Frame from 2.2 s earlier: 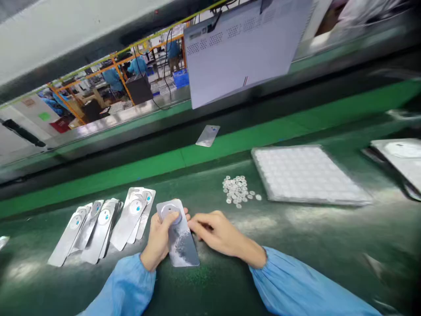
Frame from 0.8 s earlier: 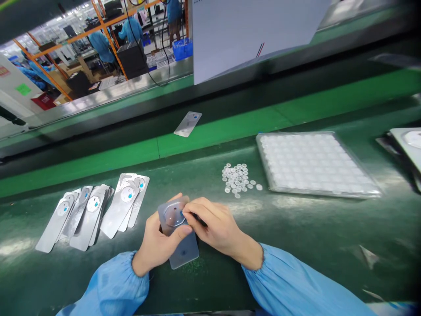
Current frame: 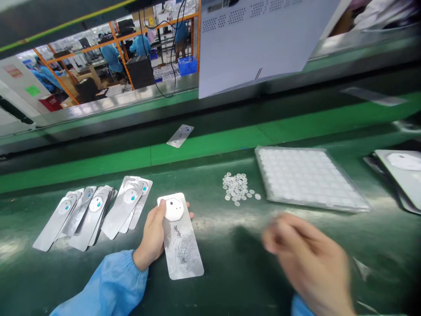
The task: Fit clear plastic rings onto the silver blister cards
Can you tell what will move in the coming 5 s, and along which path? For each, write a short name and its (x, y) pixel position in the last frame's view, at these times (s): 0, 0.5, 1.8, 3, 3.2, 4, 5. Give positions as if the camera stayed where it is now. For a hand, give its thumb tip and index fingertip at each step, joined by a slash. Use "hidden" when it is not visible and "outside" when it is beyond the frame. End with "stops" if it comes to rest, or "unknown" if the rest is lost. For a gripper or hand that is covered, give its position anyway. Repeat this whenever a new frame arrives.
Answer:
silver blister card: (181, 237) (190, 238) (180, 233) (191, 253) (193, 254) (181, 252) (179, 251)
clear plastic ring: hidden hidden hidden (206, 241) (206, 241) (207, 242) (201, 232)
left hand: (169, 196)/(183, 203) (179, 198)/(188, 202) (186, 214)/(172, 192) (206, 243)/(209, 236) (207, 244)/(208, 239) (208, 248)/(211, 239) (203, 244)/(183, 196)
right hand: (275, 222)/(263, 224) (380, 288)/(362, 269) (230, 278)/(232, 291) (204, 240)/(208, 246) (203, 242)/(207, 246) (206, 240)/(212, 255) (203, 233)/(204, 242)

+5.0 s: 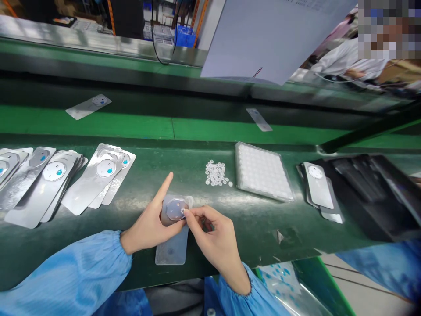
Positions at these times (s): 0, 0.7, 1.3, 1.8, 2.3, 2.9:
silver blister card: (174, 231) (163, 229) (176, 101) stops
silver blister card: (89, 106) (89, 106) (105, 113) (120, 120) (144, 215) (146, 220)
left hand: (186, 221)/(170, 174) (184, 205)/(177, 207) unknown
right hand: (187, 212)/(185, 219) (182, 224)/(179, 228) (144, 152)/(155, 169) (150, 158)/(147, 163) (150, 208)/(161, 220) (164, 199)/(155, 194)

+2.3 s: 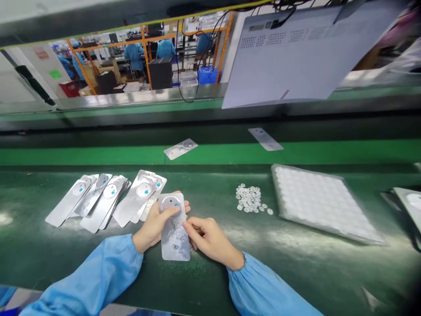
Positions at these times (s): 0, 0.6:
left hand: (183, 205)/(179, 193) (188, 215)/(189, 208)
right hand: (180, 225)/(191, 240) (193, 219)/(184, 213)

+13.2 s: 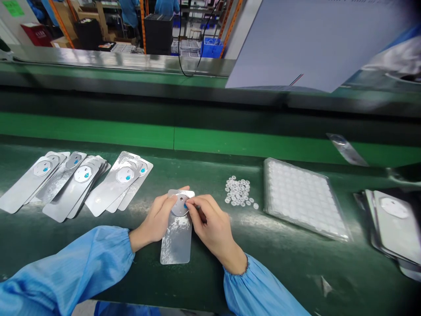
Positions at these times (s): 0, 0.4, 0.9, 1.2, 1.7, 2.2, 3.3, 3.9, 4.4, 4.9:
left hand: (178, 195)/(190, 192) (176, 192)/(188, 189) (173, 191)/(184, 188) (178, 194)/(189, 191) (174, 191)/(186, 188) (177, 193)/(189, 190) (175, 191)/(186, 188) (180, 196)/(190, 192) (187, 211)/(193, 199) (182, 202)/(193, 198)

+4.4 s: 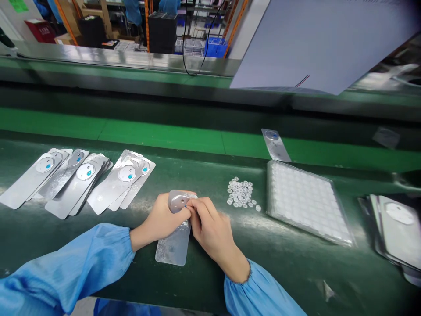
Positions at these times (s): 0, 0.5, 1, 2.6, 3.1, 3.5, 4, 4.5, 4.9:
silver blister card: (175, 228) (177, 226) (177, 225) (179, 221) (178, 220) (178, 221) (182, 224) stops
clear plastic ring: hidden hidden hidden (265, 208) (265, 208) (261, 205) (204, 203) (194, 206) (195, 208)
left hand: (190, 211)/(195, 199) (185, 202)/(195, 198) (179, 198)/(190, 190) (186, 200)/(189, 187) (190, 200)/(188, 185) (187, 200)/(187, 184) (186, 204)/(194, 189) (198, 208)/(199, 209) (196, 210)/(201, 209)

